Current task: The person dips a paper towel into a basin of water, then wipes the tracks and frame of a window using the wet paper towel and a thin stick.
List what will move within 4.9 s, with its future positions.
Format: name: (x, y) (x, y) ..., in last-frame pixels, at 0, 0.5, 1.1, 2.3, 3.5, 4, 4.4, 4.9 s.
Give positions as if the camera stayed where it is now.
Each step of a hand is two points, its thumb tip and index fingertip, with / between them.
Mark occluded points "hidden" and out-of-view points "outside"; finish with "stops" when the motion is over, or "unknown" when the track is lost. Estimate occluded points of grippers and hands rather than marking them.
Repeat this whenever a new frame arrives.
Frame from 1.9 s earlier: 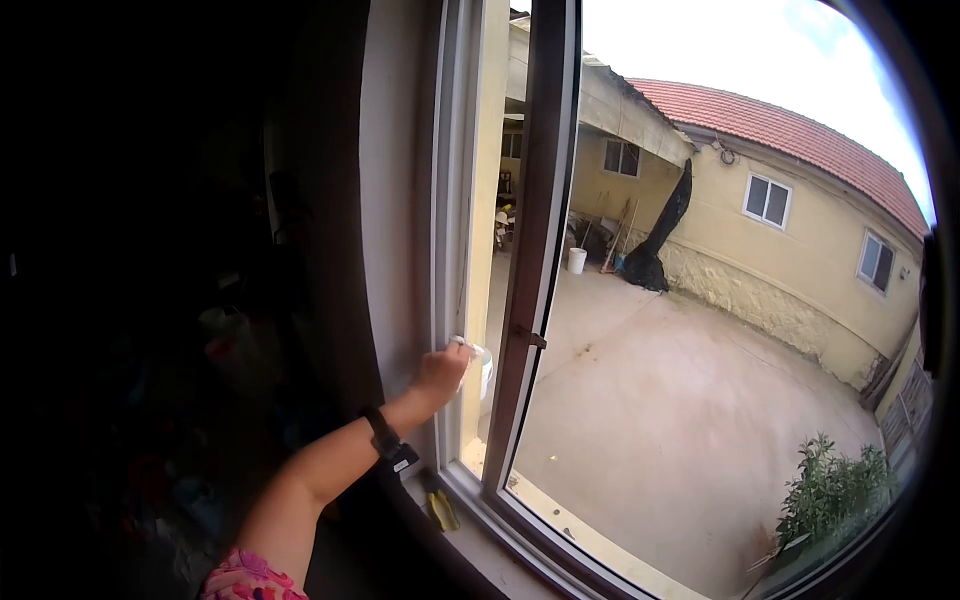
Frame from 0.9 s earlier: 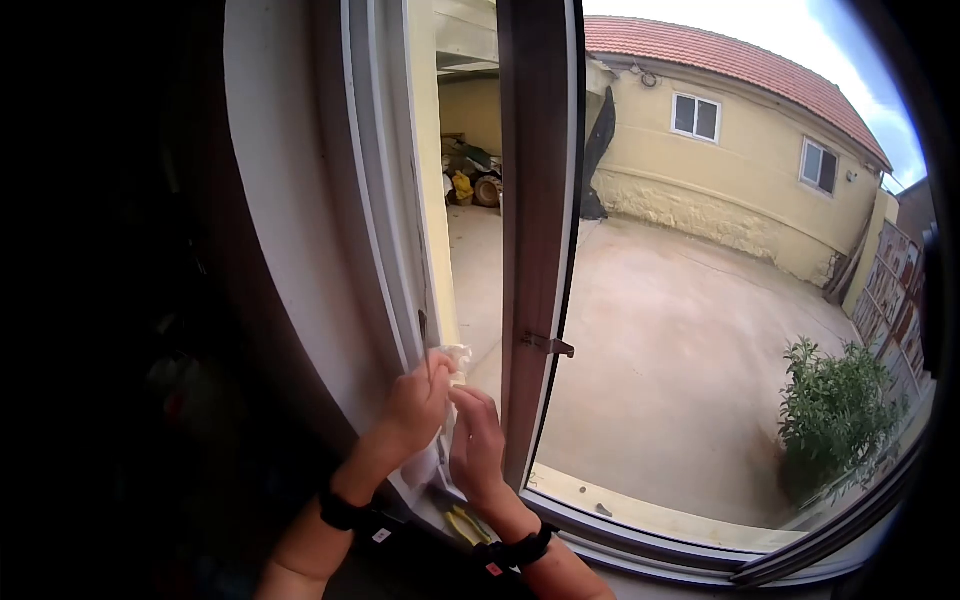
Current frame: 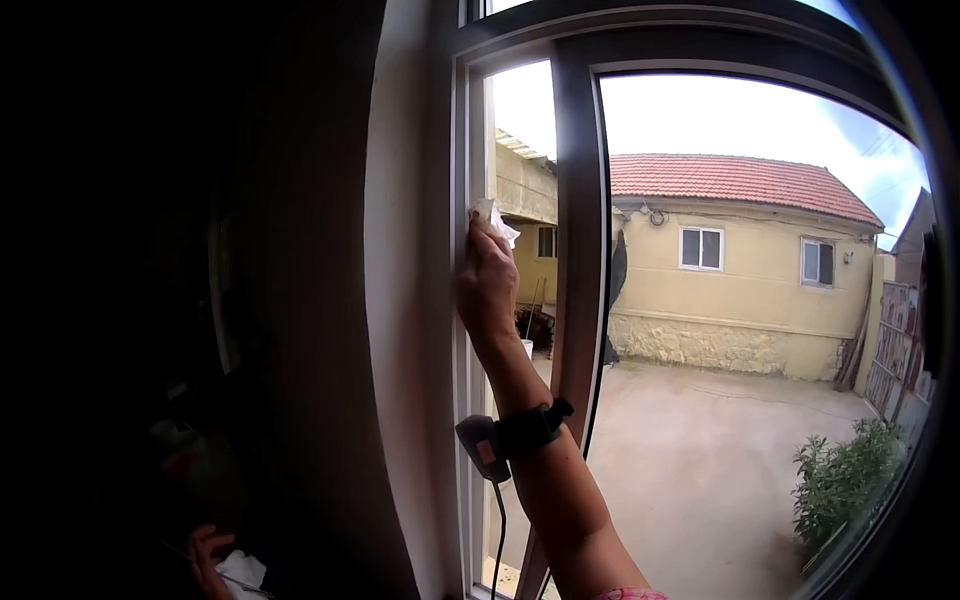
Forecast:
small crumpled wet paper towel: (494, 223) (540, 99) hidden hidden (570, 81) (539, 194) (509, 294) (475, 399)
large white paper towel: (243, 574) hidden hidden hidden (242, 581) (245, 585) (247, 589) (277, 540)
left hand: (196, 543)/(214, 530) (179, 596)/(187, 585) (213, 568)/(225, 561) (212, 563)/(224, 556) (214, 574)/(227, 567) (218, 570)/(234, 567) (220, 566)/(236, 567) (256, 502)/(271, 503)
right hand: (477, 244)/(474, 219) (502, 109)/(504, 87) (564, 73)/(568, 78) (504, 84)/(510, 88) (583, 55)/(579, 52) (498, 79)/(504, 80) (497, 90)/(508, 89) (475, 419)/(470, 414)

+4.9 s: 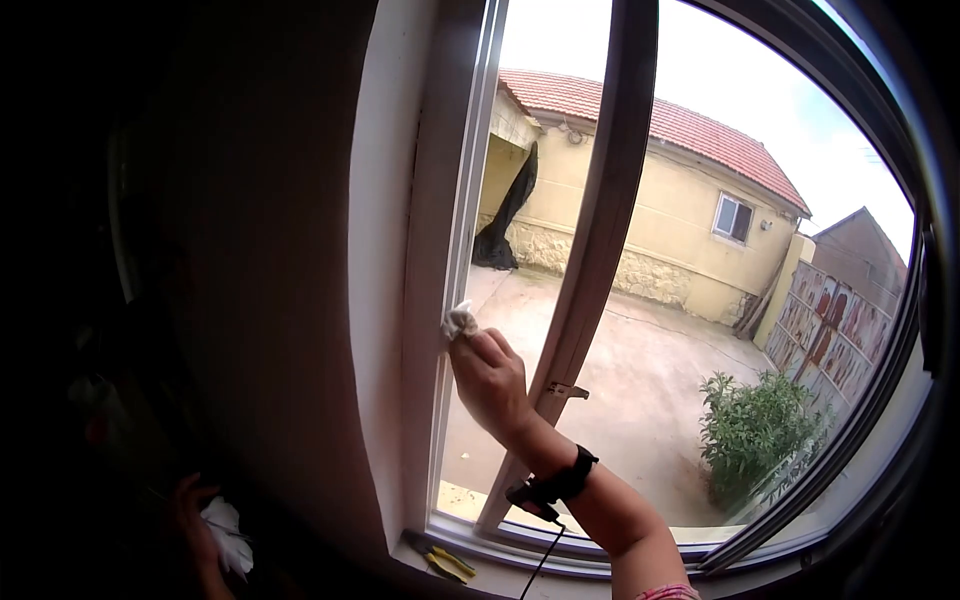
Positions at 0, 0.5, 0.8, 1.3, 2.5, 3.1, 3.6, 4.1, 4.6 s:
small crumpled wet paper towel: (459, 321) (471, 87) (447, 232) (446, 271) (446, 296) (463, 192) (467, 193) (466, 186) (439, 391)
large white paper towel: (226, 537) (233, 524) (231, 524) (216, 544) (216, 552) (214, 557) (213, 565) (211, 571) (205, 587)
thin stick: hidden (199, 504) (200, 504) (182, 527) (185, 534) (185, 542) (181, 550) (180, 557) (173, 572)
left hand: (187, 495)/(202, 488) (182, 476)/(201, 461) (188, 479)/(201, 467) (163, 500)/(179, 488) (169, 509)/(183, 498) (165, 518)/(178, 506) (164, 528)/(171, 513) (160, 534)/(166, 519) (155, 547)/(163, 534)
right hand: (460, 348)/(456, 342) (462, 118)/(462, 119) (441, 264)/(441, 254) (438, 283)/(440, 283) (439, 292)/(443, 299) (449, 208)/(457, 217) (454, 206)/(459, 212) (455, 200)/(460, 209) (437, 389)/(443, 388)

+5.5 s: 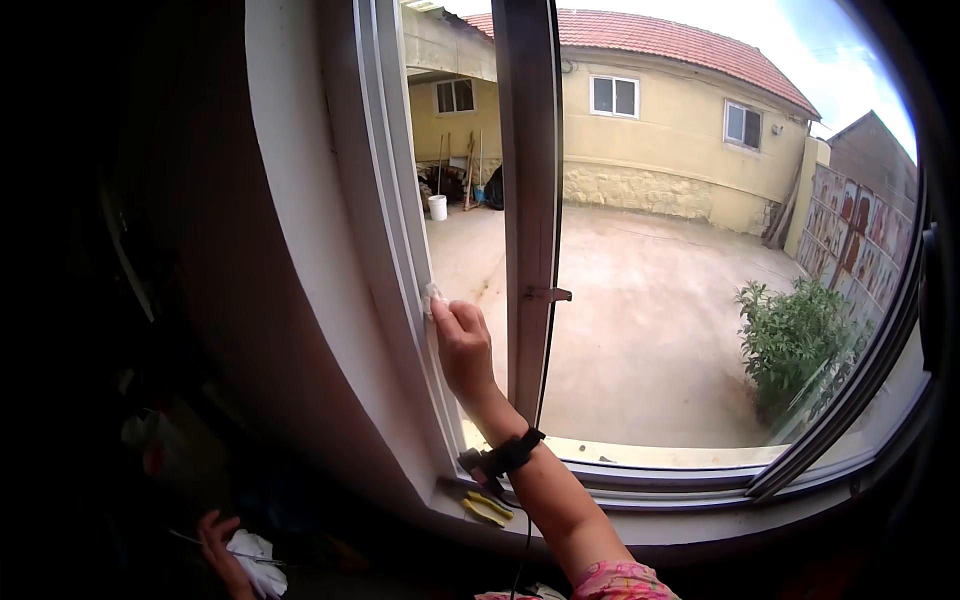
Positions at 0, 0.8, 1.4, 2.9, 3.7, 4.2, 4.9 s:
small crumpled wet paper towel: (432, 298) (447, 389) (420, 255) (431, 281) (445, 373) (420, 318) (376, 79)
large white paper towel: (258, 564) (261, 551) (263, 552) (242, 577) (259, 583) (289, 588) outside
thin stick: (225, 550) (227, 536) (236, 542) (215, 575) (230, 568) (255, 576) outside
left hand: (206, 528)/(214, 514) (215, 514)/(221, 500) (219, 520)/(223, 506) (203, 557)/(203, 541) (217, 549)/(220, 537) (233, 552)/(246, 543) (233, 593)/(241, 581)
right hand: (441, 317)/(437, 297) (450, 395)/(448, 385) (428, 279)/(425, 263) (436, 285)/(432, 273) (450, 376)/(449, 367) (422, 335)/(423, 328) (377, 83)/(378, 102)

